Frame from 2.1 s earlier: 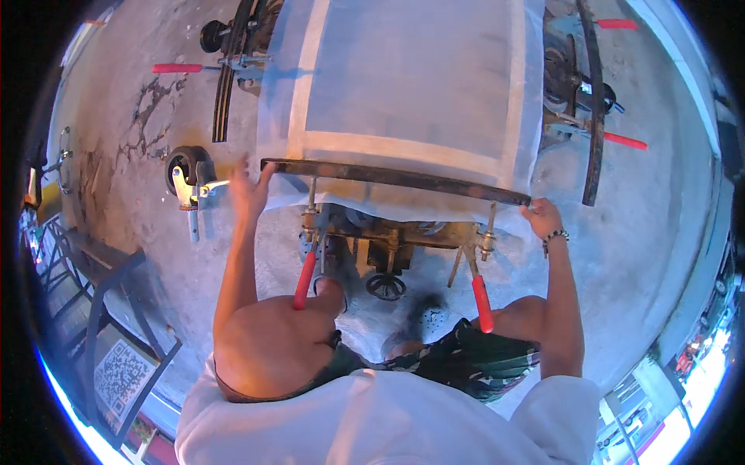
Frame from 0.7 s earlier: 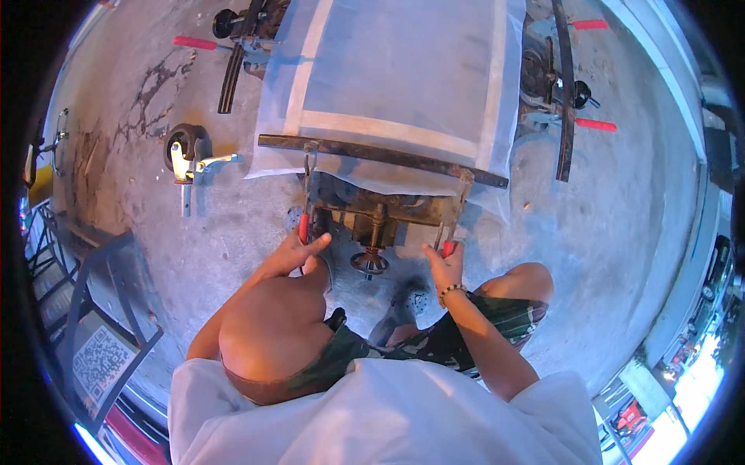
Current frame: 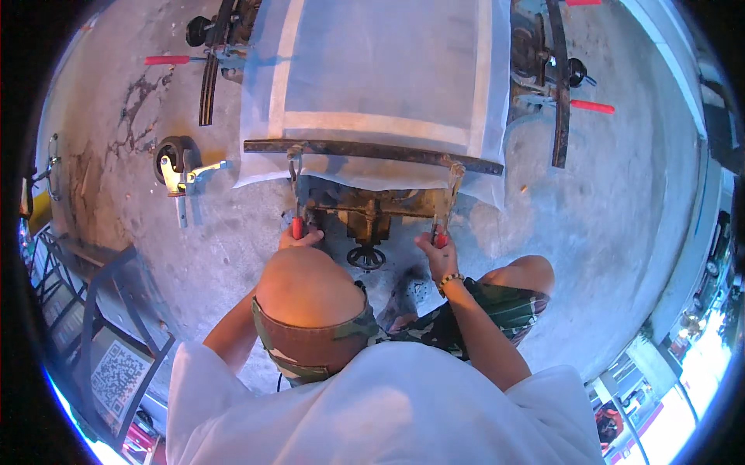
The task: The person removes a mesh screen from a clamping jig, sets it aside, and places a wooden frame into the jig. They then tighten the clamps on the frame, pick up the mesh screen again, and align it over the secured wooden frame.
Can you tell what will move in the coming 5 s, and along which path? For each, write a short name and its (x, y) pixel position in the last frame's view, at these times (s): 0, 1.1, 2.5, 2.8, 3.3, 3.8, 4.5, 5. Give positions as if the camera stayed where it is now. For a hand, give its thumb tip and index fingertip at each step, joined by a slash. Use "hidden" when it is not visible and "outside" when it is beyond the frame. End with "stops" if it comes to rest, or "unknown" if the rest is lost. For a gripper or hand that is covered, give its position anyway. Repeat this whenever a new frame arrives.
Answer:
left hand: (318, 235)/(310, 227) (321, 226)/(316, 229) (247, 314)/(239, 304) (225, 326)/(219, 324) (655, 283)/(636, 275) (605, 242)/(571, 243) outside (682, 66)/(685, 76)
right hand: (417, 240)/(427, 237) (422, 235)/(430, 231) (514, 302)/(524, 290) (573, 378)/(574, 380) (611, 361)/(607, 361) (688, 280)/(680, 281) (705, 122)/(701, 119) unknown

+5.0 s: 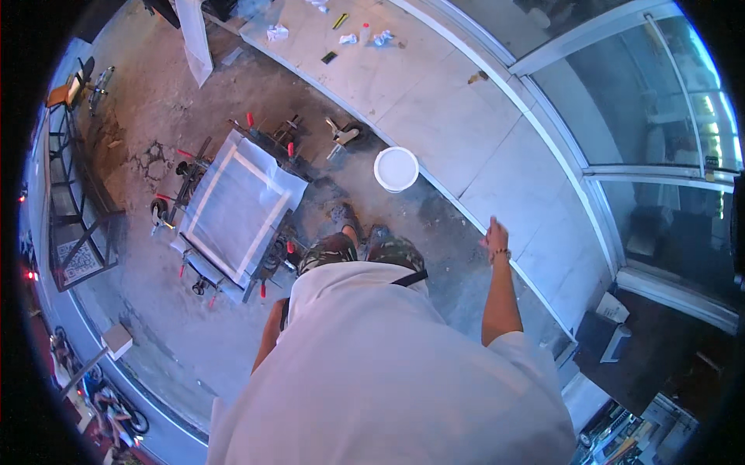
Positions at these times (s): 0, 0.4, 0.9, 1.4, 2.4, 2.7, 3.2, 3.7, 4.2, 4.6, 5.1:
left hand: (284, 301)/(287, 306) (253, 227)/(255, 233) (288, 230)/(288, 235) (313, 172)/(314, 180) (311, 172)/(310, 180) (319, 204)/(320, 211) (300, 170)/(301, 179) (327, 197)/(327, 206) (358, 234)/(359, 240) (322, 177)/(320, 183) (359, 250)/(357, 253)
right hand: (489, 220)/(486, 231) (442, 212)/(446, 210) (453, 178)/(452, 180) (428, 115)/(434, 120) (448, 95)/(451, 99) (441, 99)/(444, 103) (467, 125)/(470, 128) (482, 138)/(485, 143) (462, 91)/(463, 94) (469, 117)/(470, 118) (431, 89)/(434, 91)

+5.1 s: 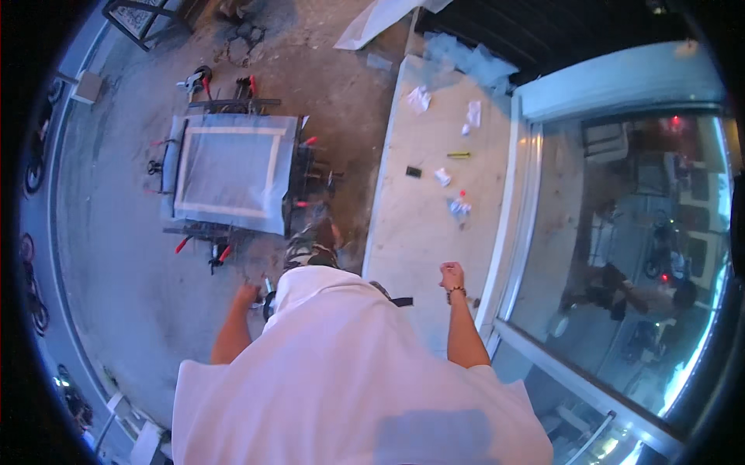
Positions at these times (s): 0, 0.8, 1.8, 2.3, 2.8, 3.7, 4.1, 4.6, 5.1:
white mesh screen sheet: (233, 170) (233, 170) (233, 170) (233, 170) (233, 170) (243, 172) (244, 170) stops
left hand: (263, 290)/(260, 289) (286, 187)/(285, 196) (279, 171)/(277, 174) (272, 225)/(273, 229) (276, 241)/(278, 243) (268, 232)/(268, 230) (299, 234)/(296, 236) (298, 234)/(293, 236) (283, 250)/(285, 248)
right hand: (440, 265)/(441, 268) (415, 144)/(422, 145) (436, 144)/(434, 138) (386, 99)/(383, 95) (323, 113)/(320, 112) (305, 117)/(302, 120) (323, 127)/(322, 127) (319, 117)/(319, 116) (313, 92)/(317, 89)

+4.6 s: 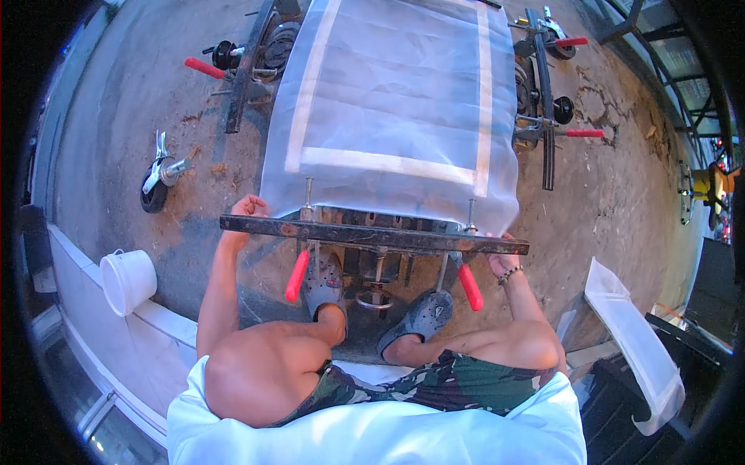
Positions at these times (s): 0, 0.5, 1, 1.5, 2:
black metal bar with rusty patches: (375, 236) (375, 236) (378, 231) (389, 173) (383, 196)
left hand: (267, 214)/(263, 203) (217, 200)/(227, 200) (233, 213)/(233, 209) (237, 165)/(235, 163) (261, 180)/(257, 178)
right hand: (494, 233)/(495, 231) (546, 229)/(546, 231) (519, 236)/(518, 239) (529, 193)/(529, 194) (493, 211)/(501, 212)

